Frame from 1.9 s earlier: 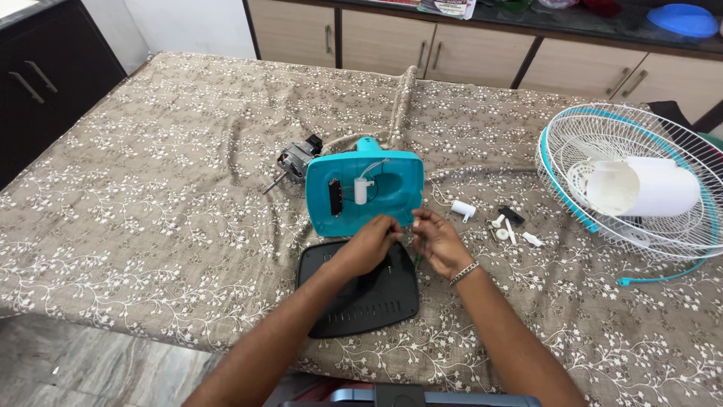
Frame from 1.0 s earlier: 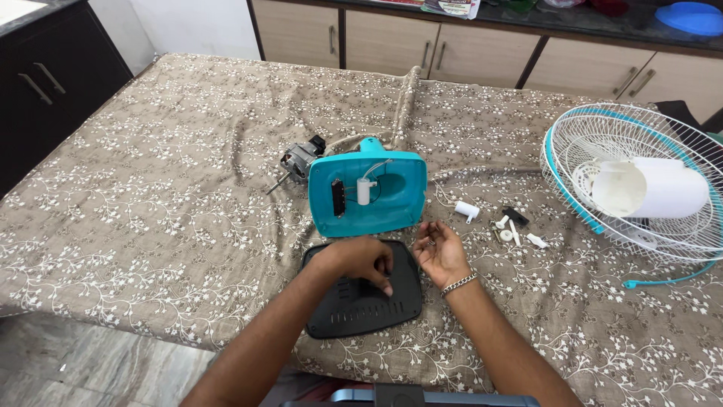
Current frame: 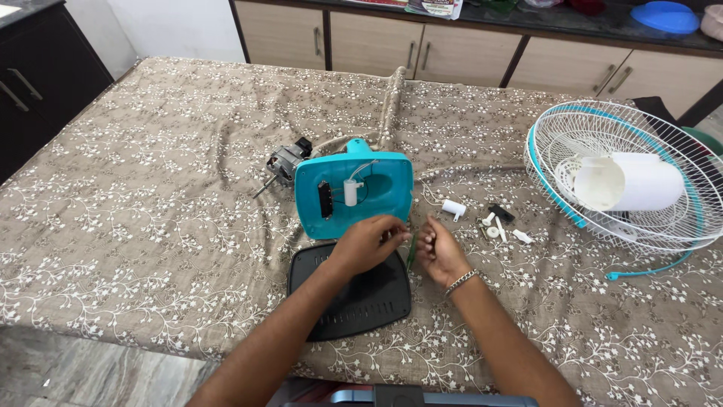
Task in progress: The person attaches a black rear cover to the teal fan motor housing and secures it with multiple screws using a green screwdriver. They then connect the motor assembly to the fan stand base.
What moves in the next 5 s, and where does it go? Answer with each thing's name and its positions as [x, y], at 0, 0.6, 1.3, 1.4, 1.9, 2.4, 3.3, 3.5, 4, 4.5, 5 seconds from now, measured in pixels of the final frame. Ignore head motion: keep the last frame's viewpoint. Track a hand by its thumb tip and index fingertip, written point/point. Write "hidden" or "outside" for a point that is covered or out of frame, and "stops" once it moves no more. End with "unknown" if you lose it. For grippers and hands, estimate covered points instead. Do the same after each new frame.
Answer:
black plastic cover plate: [350, 292] [350, 292] [350, 292] [350, 292] [349, 291] [347, 284] [353, 197] [364, 183] [376, 214] [357, 204] [353, 201]
teal fan stand base: [354, 193] [354, 193] [355, 194] [352, 194] [352, 196] [352, 196] [352, 196] [352, 196] [352, 196] [353, 163] [352, 160]
left hand: [407, 239]/[401, 232] [390, 238]/[387, 230] [306, 198]/[295, 182] [303, 199]/[295, 185] [309, 219]/[279, 221] [300, 266]/[285, 244] [292, 199]/[285, 166] [312, 213]/[300, 173] [318, 217]/[314, 205] [300, 211]/[293, 199] [298, 208]/[290, 194]
right hand: [432, 214]/[432, 235] [433, 238]/[441, 238] [404, 251]/[414, 247] [405, 252]/[414, 246] [386, 266]/[405, 256] [391, 244]/[392, 253] [399, 218]/[400, 196] [404, 214]/[409, 195] [419, 194]/[435, 184] [418, 180]/[415, 172] [411, 175]/[410, 166]

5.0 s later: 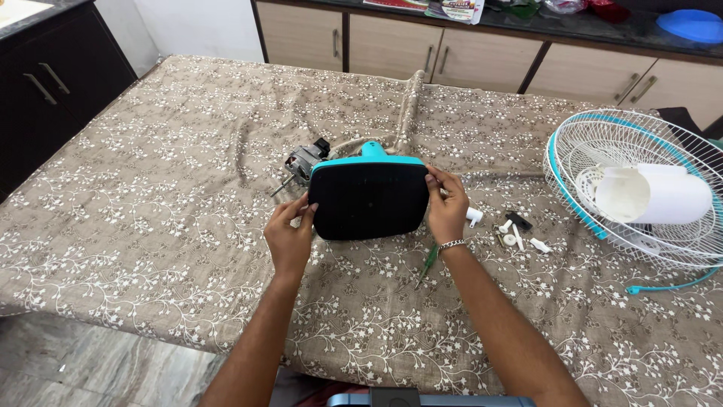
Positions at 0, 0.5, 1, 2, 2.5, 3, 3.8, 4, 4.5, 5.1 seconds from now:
left hand: [314, 206]/[307, 192] [328, 202]/[323, 186] [332, 204]/[327, 190] [346, 220]/[327, 186] [343, 239]/[329, 205] [312, 168]/[325, 168] [314, 177]/[322, 175] [303, 189]/[318, 189] [305, 191]/[322, 198] [295, 167]/[299, 173]
right hand: [429, 177]/[428, 168] [428, 181]/[427, 177] [427, 187]/[426, 183] [413, 238]/[425, 188] [412, 238]/[420, 197] [409, 211]/[417, 191] [420, 193]/[426, 180] [433, 181]/[425, 178] [425, 183]/[419, 196] [456, 225]/[457, 225]

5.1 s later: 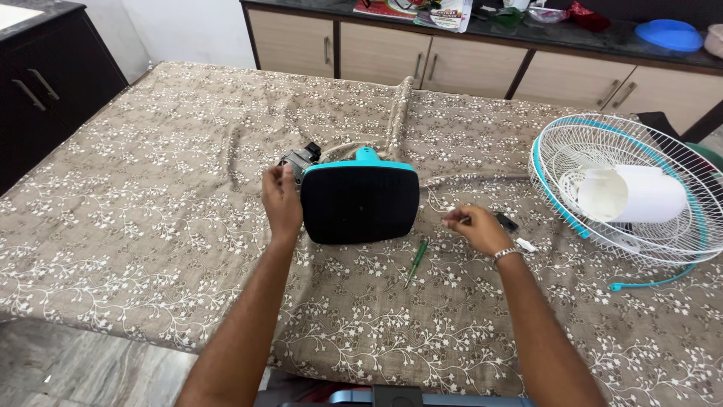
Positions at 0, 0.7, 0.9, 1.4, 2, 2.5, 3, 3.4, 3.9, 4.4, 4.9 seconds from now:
green screwdriver: [417, 260] [417, 260] [417, 260] [417, 260] [417, 260] [417, 260] [417, 260] [418, 259] [421, 235] [450, 185] [429, 199]
small silver screw: hidden hidden hidden [428, 191] [410, 180] [410, 178] [415, 178] [415, 178] hidden hidden hidden
left hand: [287, 167]/[291, 173] [407, 192]/[396, 159] [403, 186]/[395, 159] [405, 182]/[391, 164] [402, 182]/[387, 163] [401, 182]/[388, 164] [402, 188]/[402, 163] [411, 192]/[411, 172] [415, 190]/[413, 177] [414, 186]/[413, 177] [410, 183]/[408, 176]
right hand: [445, 224]/[446, 225] [450, 251]/[448, 247] [450, 239]/[447, 240] [429, 195]/[430, 193] [418, 185]/[414, 179] [414, 182]/[412, 180] [420, 192]/[428, 192] [429, 261]/[421, 246] [432, 241]/[429, 234] [457, 192]/[465, 184] [423, 205]/[436, 197]

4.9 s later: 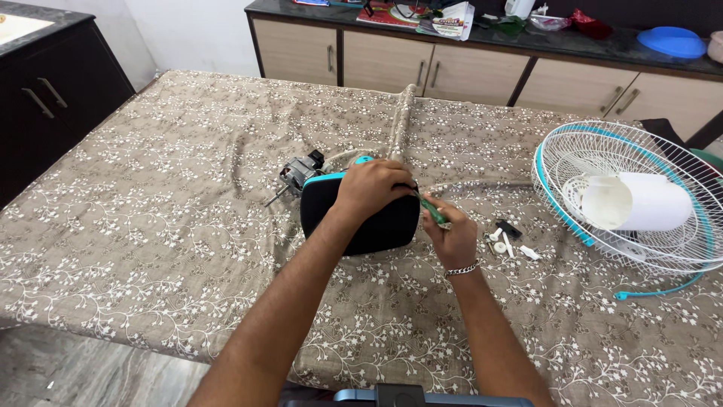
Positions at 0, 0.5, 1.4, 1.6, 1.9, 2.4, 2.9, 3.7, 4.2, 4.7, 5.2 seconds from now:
right hand: [424, 214]/[436, 206] [419, 221]/[437, 218] [421, 220]/[423, 210] [425, 218]/[427, 205] [425, 223]/[423, 215] [422, 223]/[421, 216] [421, 229]/[416, 219] [418, 218]/[422, 207] [415, 223]/[419, 210] [426, 224]/[426, 208] [419, 221]/[419, 212]

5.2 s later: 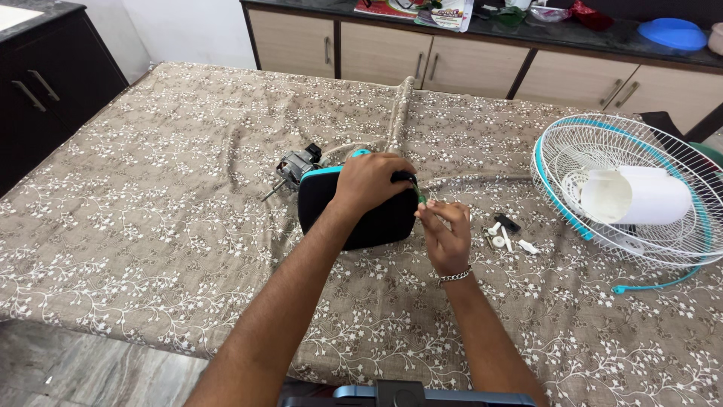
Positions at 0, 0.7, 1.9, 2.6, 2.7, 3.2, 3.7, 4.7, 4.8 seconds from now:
right hand: [419, 215]/[419, 206] [425, 213]/[427, 200] [423, 215]/[416, 202] [417, 211]/[430, 192] [426, 207]/[435, 190] [421, 209]/[422, 205] [422, 212]/[422, 208] [428, 209]/[429, 190] [424, 210]/[423, 201]

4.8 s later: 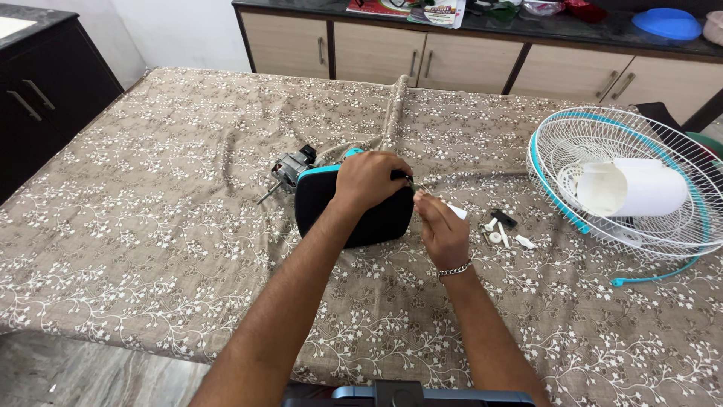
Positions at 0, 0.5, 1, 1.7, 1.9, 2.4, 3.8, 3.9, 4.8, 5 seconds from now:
black plastic cover plate: [355, 210] [355, 210] [356, 209] [353, 207] [353, 207] [353, 207] [368, 206] stops
green screwdriver: [415, 191] [422, 193] [468, 204] [472, 239] [469, 241] [465, 239] [367, 207] [357, 200] [344, 193] [356, 193]
small silver screw: hidden hidden hidden hidden hidden hidden [341, 206] [333, 197] [318, 191] [320, 190]
left hand: [405, 185]/[406, 175] [405, 184]/[406, 173] [412, 192]/[408, 177] [427, 243]/[427, 237] [414, 255]/[417, 246] [402, 250]/[406, 239] [314, 191]/[311, 168] [315, 190]/[320, 173] [317, 200]/[318, 177] [327, 202]/[316, 183]
right hand: [418, 209]/[417, 200] [418, 201]/[427, 196] [480, 179]/[472, 184] [461, 250]/[465, 246] [461, 251]/[462, 247] [457, 248]/[463, 249] [349, 210]/[345, 207] [340, 202]/[338, 199] [322, 193]/[327, 193] [343, 187]/[341, 188]

